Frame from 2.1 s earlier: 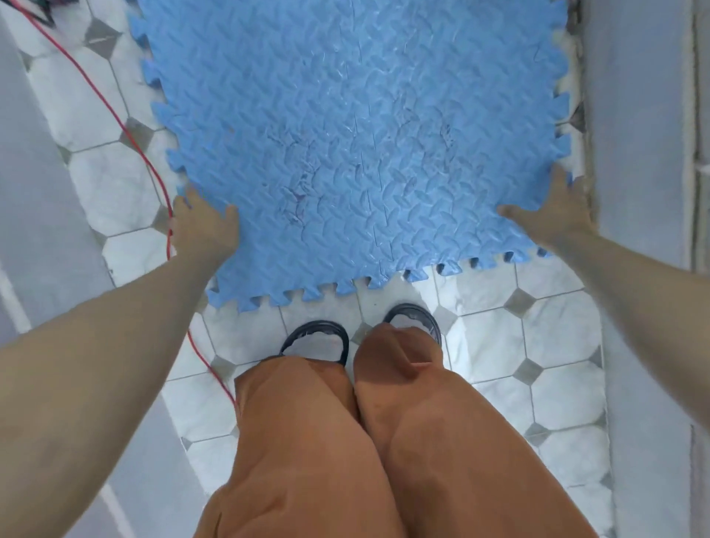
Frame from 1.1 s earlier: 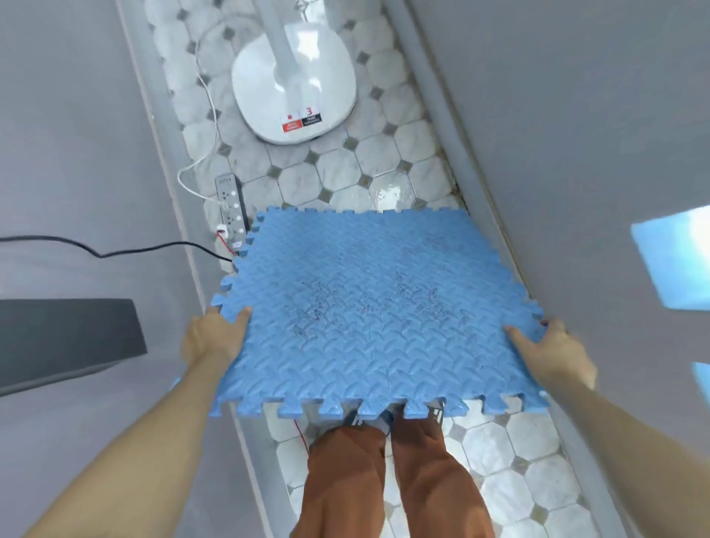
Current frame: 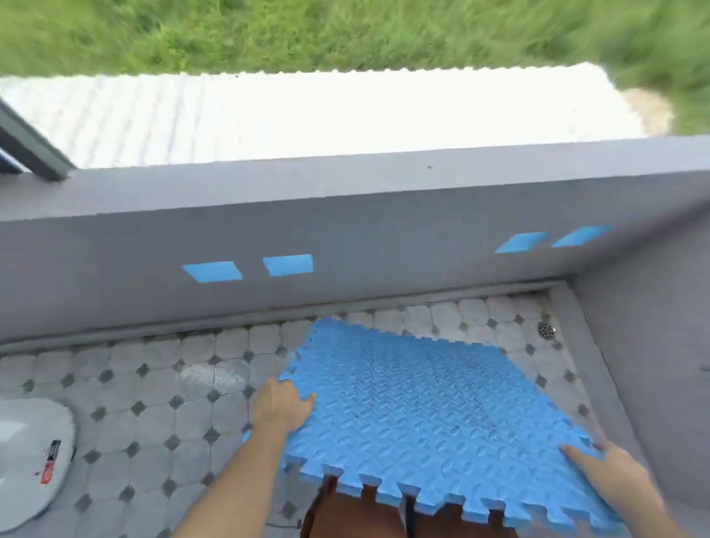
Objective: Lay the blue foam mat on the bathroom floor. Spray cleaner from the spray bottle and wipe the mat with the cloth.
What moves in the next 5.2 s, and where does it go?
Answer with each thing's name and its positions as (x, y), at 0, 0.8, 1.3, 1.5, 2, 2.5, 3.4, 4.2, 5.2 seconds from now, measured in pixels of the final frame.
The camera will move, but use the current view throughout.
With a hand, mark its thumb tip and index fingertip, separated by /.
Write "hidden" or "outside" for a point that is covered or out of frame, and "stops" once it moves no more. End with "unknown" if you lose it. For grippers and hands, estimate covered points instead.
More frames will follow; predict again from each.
blue foam mat: (427, 405) (579, 429) (572, 392) (549, 378) (527, 374) (511, 376) (504, 380) stops
dark blue cloth: hidden outside outside outside outside outside outside outside (642, 282)
orange spray bottle: hidden outside outside outside outside outside outside outside (645, 402)
left hand: (314, 392)/(286, 393) (540, 332)/(514, 322) (566, 305)/(547, 288) (539, 309)/(528, 291) (505, 323)/(504, 304) (479, 335)/(485, 311) outside outside (668, 283)/(655, 272)
right hand: (559, 443)/(594, 458) outside (684, 510)/(695, 537) (614, 455)/(630, 485) (539, 442)/(553, 465) (511, 445)/(519, 458) outside outside outside

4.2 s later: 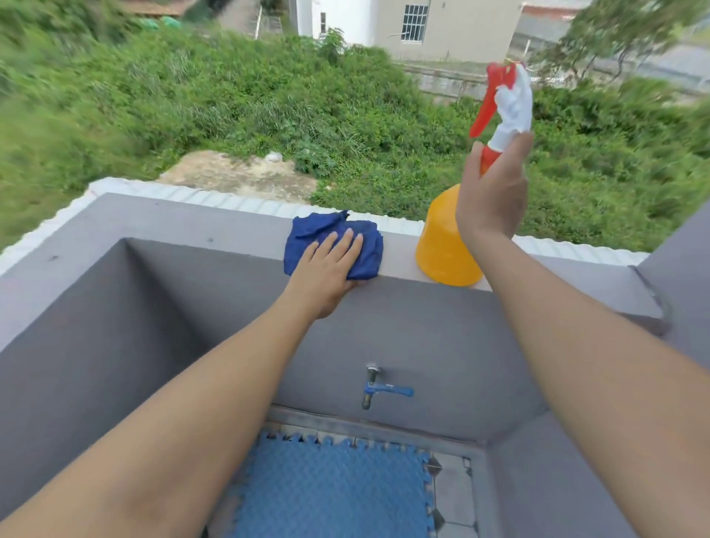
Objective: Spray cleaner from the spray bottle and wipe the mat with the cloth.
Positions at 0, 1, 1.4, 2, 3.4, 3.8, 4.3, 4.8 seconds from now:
dark blue cloth: (333, 244) (177, 516) outside outside outside outside outside outside
orange spray bottle: (460, 222) outside outside outside outside outside outside outside
left hand: (361, 275)/(357, 232) (199, 478)/(181, 471) outside outside outside outside outside outside
right hand: (489, 144)/(511, 142) (367, 515)/(370, 503) outside outside outside outside outside outside

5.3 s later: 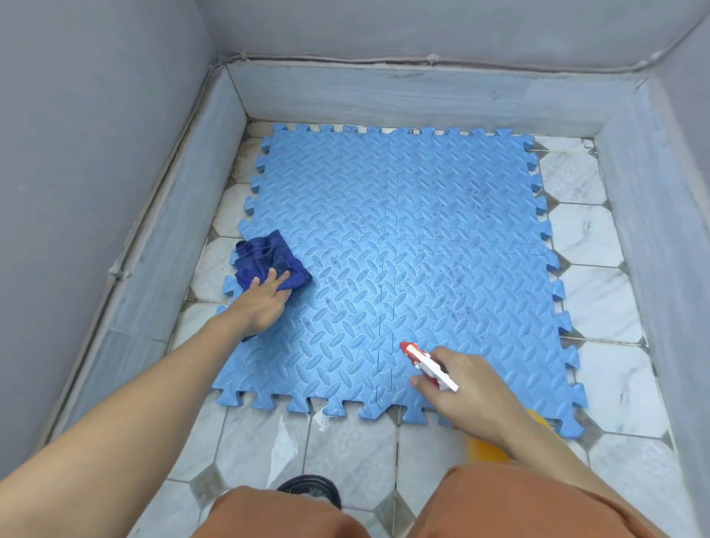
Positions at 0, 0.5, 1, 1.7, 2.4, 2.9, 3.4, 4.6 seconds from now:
dark blue cloth: (270, 264) (272, 271) (270, 272) (273, 271) (325, 268) (325, 269) (517, 308) (455, 281)
orange spray bottle: (494, 444) (510, 428) (517, 390) (564, 467) (537, 451) (569, 468) (673, 463) (666, 459)
left hand: (288, 288)/(287, 271) (291, 293)/(287, 272) (285, 297)/(285, 272) (289, 290)/(290, 277) (363, 287)/(358, 258) (363, 282)/(360, 257) (548, 362)/(556, 330) (455, 320)/(457, 287)
right hand: (408, 376)/(434, 382) (473, 319)/(492, 344) (515, 267)/(526, 283) (544, 349)/(555, 365) (515, 332)/(528, 353) (581, 352)/(576, 352) outside (589, 304)/(636, 264)

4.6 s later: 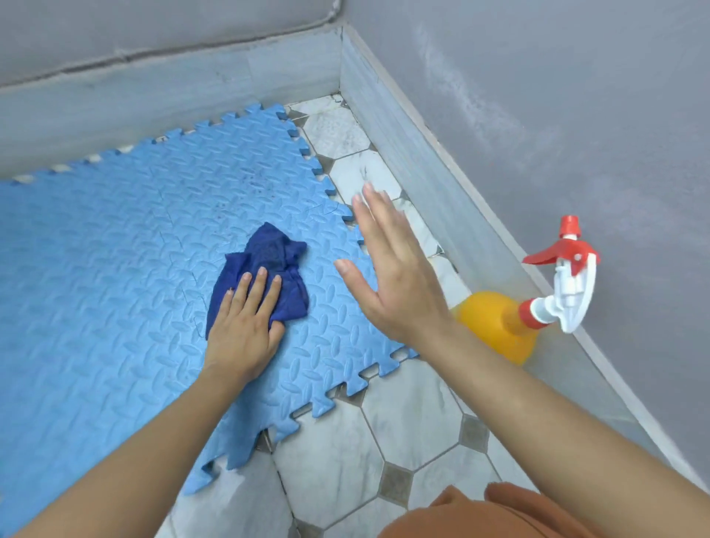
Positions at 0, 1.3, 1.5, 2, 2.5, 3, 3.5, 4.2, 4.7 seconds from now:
dark blue cloth: (261, 280) (249, 172) (244, 176) (226, 232) (229, 183) (211, 150) (236, 151) (122, 233) (130, 288)
left hand: (276, 319)/(271, 283) (274, 189)/(281, 164) (276, 197)/(277, 169) (259, 269)/(257, 237) (273, 185)/(262, 160) (258, 158)/(248, 132) (271, 177)/(273, 150) (142, 263)/(136, 232) (166, 337)/(164, 295)
right hand: (342, 254)/(363, 199) (316, 258)/(324, 235) (315, 257)/(323, 234) (316, 245)/(319, 232) (310, 235)/(314, 207) stops

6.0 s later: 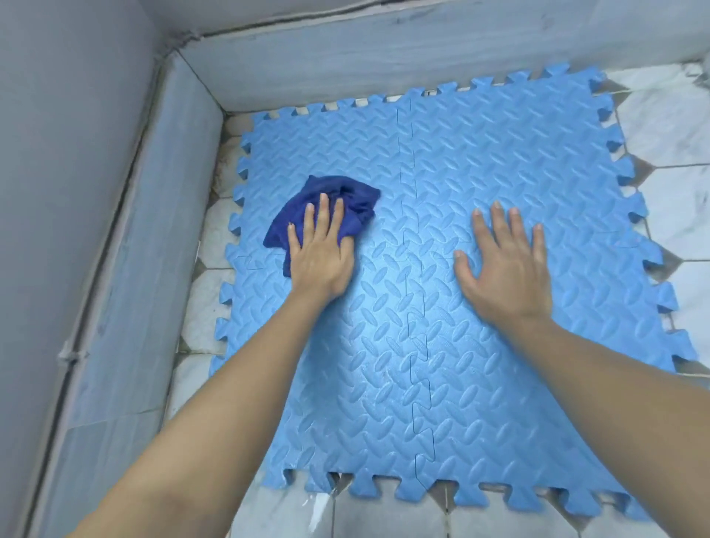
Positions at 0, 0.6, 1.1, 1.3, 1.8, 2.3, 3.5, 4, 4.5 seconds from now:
dark blue cloth: (324, 216) (377, 122) (335, 296) (325, 319) (239, 316) (466, 393) (415, 265) (374, 246) (374, 246)
left hand: (342, 234)/(334, 199) (365, 161)/(368, 126) (324, 378)/(333, 323) (329, 382)/(332, 333) (255, 355)/(238, 316) (438, 438)/(477, 396) (415, 276)/(402, 232) (372, 230)/(381, 150) unknown
right hand: (467, 253)/(486, 214) (466, 252)/(483, 214) (465, 252)/(483, 215) (465, 254)/(483, 216) (506, 276)/(514, 240) (623, 334)/(606, 285) (588, 325)/(608, 280) (583, 320)/(606, 279) unknown

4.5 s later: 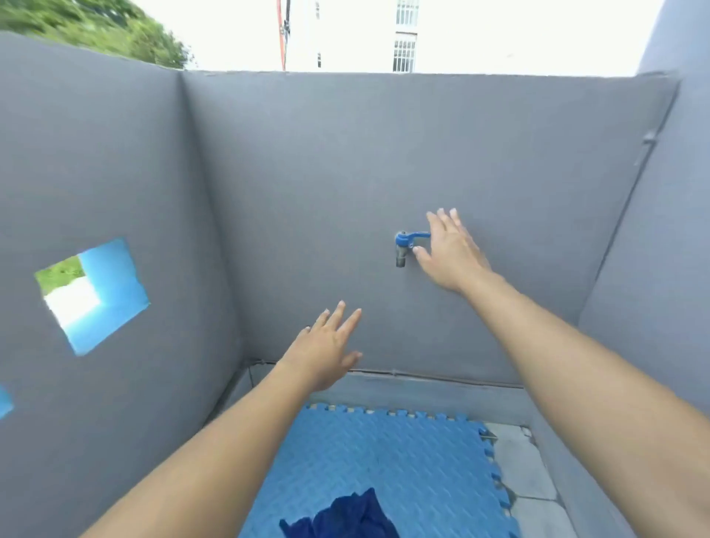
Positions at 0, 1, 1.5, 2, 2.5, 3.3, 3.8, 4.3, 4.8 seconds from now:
dark blue cloth: (344, 518) (344, 518) (344, 518) (344, 518) (344, 518) (401, 464) (366, 444) (416, 429) (371, 443)
left hand: (360, 350)/(359, 306) (316, 349)/(314, 307) (318, 360)/(314, 317) (331, 363)/(328, 322) (346, 446)/(338, 420) (424, 468)/(421, 448) (388, 445)/(353, 428) (424, 444)/(422, 423) (381, 469)/(379, 446)
right hand: (421, 246)/(433, 211) (408, 255)/(426, 237) (402, 253)/(425, 236) (400, 255)/(422, 238) (418, 402)/(430, 372) (455, 527)/(469, 501) stops

